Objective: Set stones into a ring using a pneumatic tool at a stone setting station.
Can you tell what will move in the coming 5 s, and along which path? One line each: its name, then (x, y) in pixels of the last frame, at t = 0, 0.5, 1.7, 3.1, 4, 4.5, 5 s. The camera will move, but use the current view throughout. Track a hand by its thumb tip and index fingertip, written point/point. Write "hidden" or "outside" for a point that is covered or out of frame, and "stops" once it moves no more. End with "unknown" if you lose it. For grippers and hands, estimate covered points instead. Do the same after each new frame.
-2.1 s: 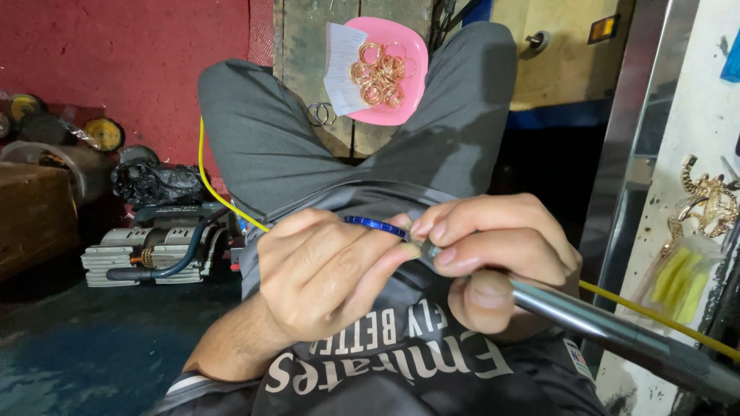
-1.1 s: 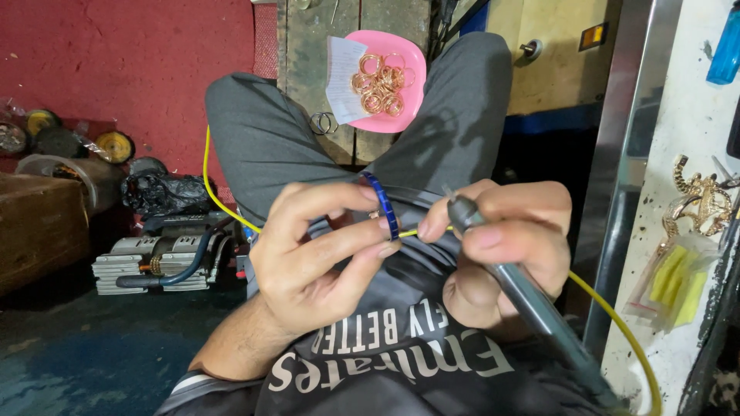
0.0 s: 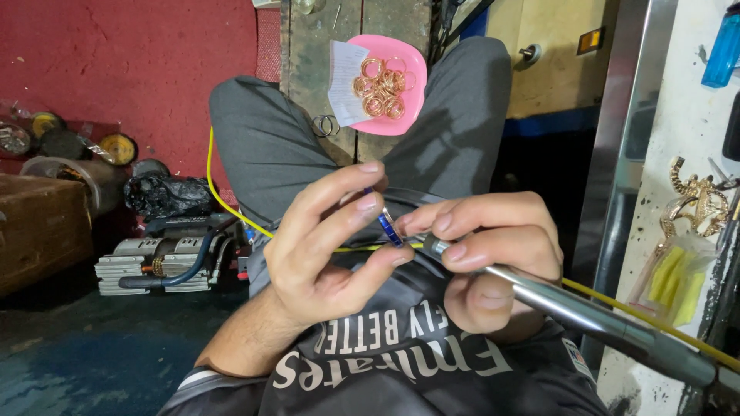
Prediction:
pneumatic setting tool with yellow hose: (572, 311) (567, 331) (562, 327) (575, 319) (570, 314) stops
right hand: (505, 284)/(460, 253) (502, 309)/(460, 278) (479, 289)/(448, 265) (490, 286)/(456, 266) (481, 280)/(449, 258) (476, 278)/(442, 252) (481, 275)/(446, 253)

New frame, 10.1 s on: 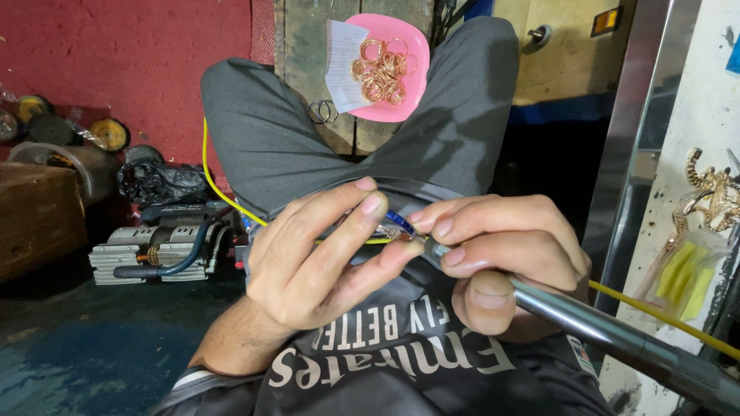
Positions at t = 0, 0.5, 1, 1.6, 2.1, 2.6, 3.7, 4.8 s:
left hand: (414, 244)/(375, 207) (412, 240)/(374, 205) (416, 245)/(374, 204) (416, 248)/(375, 201) (417, 249)/(373, 201) (420, 251)/(375, 199) (427, 263)/(381, 206) (422, 258)/(383, 206)
right hand: (494, 286)/(454, 256) (492, 284)/(452, 254) (495, 284)/(455, 255) (496, 284)/(457, 257) (493, 284)/(453, 257) (503, 290)/(461, 260) (513, 302)/(467, 274) (504, 304)/(464, 273)

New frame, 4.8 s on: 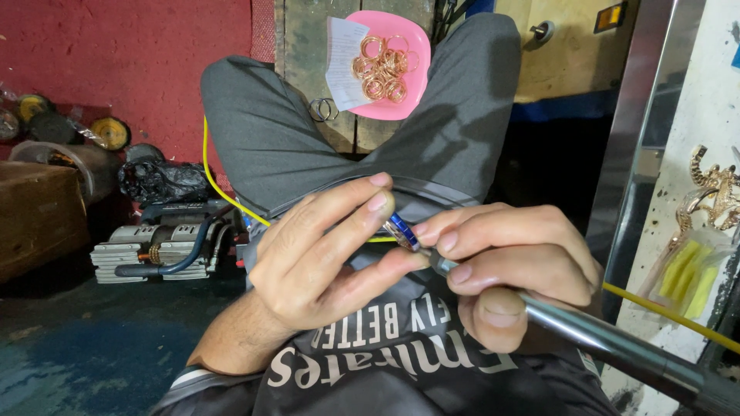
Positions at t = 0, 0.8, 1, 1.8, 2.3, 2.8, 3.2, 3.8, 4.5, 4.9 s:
blue and gold bangle: (398, 228) (397, 225) (397, 225) (365, 178) (377, 184) (362, 188) (355, 192) (385, 194) stops
pneumatic setting tool with yellow hose: (594, 333) (592, 325) (592, 324) (475, 250) (494, 248) (465, 255) (474, 256) (488, 231) (513, 249) (571, 278)
left hand: (422, 257)/(382, 204) (419, 250)/(379, 205) (421, 252)/(380, 203) (344, 197)/(346, 137) (345, 209)/(342, 160) (336, 205)/(373, 176) (328, 216)/(348, 208) (396, 237)/(394, 199) (387, 239)/(388, 211) (404, 236)/(393, 218)
right hand: (504, 303)/(464, 272) (502, 289)/(462, 265) (506, 295)/(465, 269) (390, 219)/(429, 222) (403, 206)/(464, 217) (378, 216)/(423, 233) (394, 223)/(436, 234) (426, 200)/(461, 191) (468, 223)/(496, 189) (525, 278)/(511, 200)

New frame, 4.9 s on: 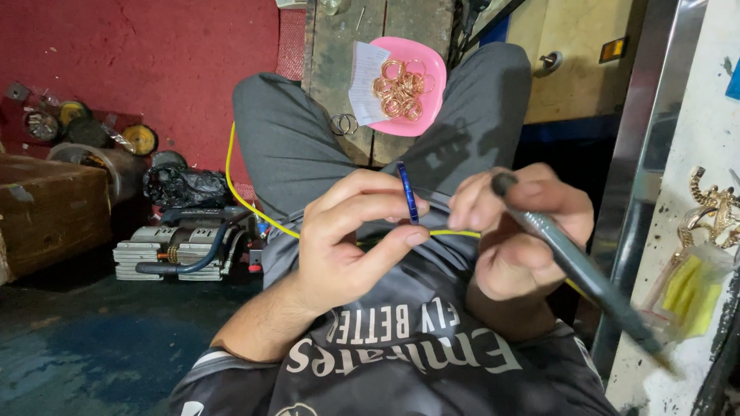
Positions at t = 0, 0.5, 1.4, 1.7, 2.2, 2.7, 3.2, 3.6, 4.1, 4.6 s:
blue and gold bangle: (407, 193) (409, 190) (410, 195) (417, 197) (417, 209) (430, 218) (435, 223) (433, 224) (432, 225) (426, 226)
pneumatic setting tool with yellow hose: (572, 260) (572, 256) (559, 262) (594, 283) (591, 298) (586, 293) (582, 301) (579, 299) (574, 298) (573, 293)
left hand: (424, 228)/(415, 212) (410, 223)/(412, 203) (409, 224)/(411, 212) (412, 233)/(415, 218) (418, 244)/(407, 187) (439, 264)/(430, 212) (445, 270)/(433, 203) (447, 270)/(431, 203) (447, 271)/(430, 203) (442, 266)/(420, 209)
right hand: (532, 258)/(520, 195) (533, 249)/(508, 195) (504, 249)/(504, 202) (527, 288)/(503, 237) (518, 276)/(486, 255) (514, 274)/(486, 254) (512, 282)/(483, 265) (511, 280)/(479, 268) (510, 282)/(481, 270) (513, 280)/(488, 262)

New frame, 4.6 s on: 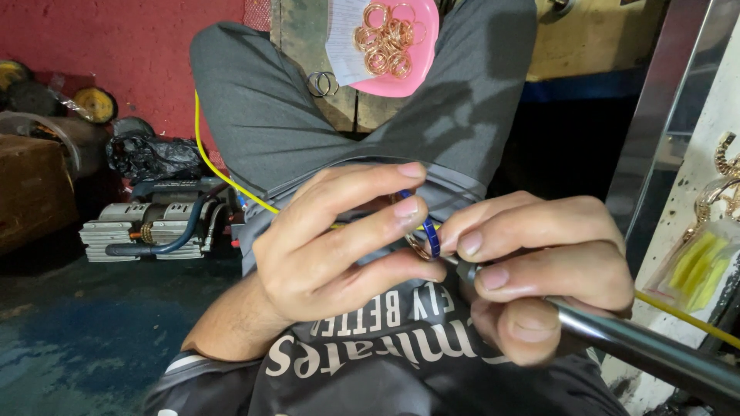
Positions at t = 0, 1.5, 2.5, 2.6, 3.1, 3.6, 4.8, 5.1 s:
blue and gold bangle: (419, 226) (402, 233) (400, 231) (400, 231) (400, 230) (400, 225) (404, 222) (443, 202)
pneumatic setting tool with yellow hose: (613, 334) (606, 327) (605, 321) (603, 322) (604, 321) (611, 324) (532, 298) (608, 299)
left hand: (438, 271)/(411, 209) (433, 254)/(393, 218) (428, 256)/(391, 217) (427, 257)/(391, 218) (427, 256)/(391, 218) (429, 254)/(392, 216) (429, 266)/(369, 164) (357, 263)/(336, 221)
right hand: (536, 319)/(497, 277) (529, 302)/(485, 266) (522, 293)/(479, 260) (517, 289)/(478, 261) (518, 290)/(480, 259) (524, 293)/(482, 260) (436, 257)/(455, 250) (500, 240)/(535, 224)

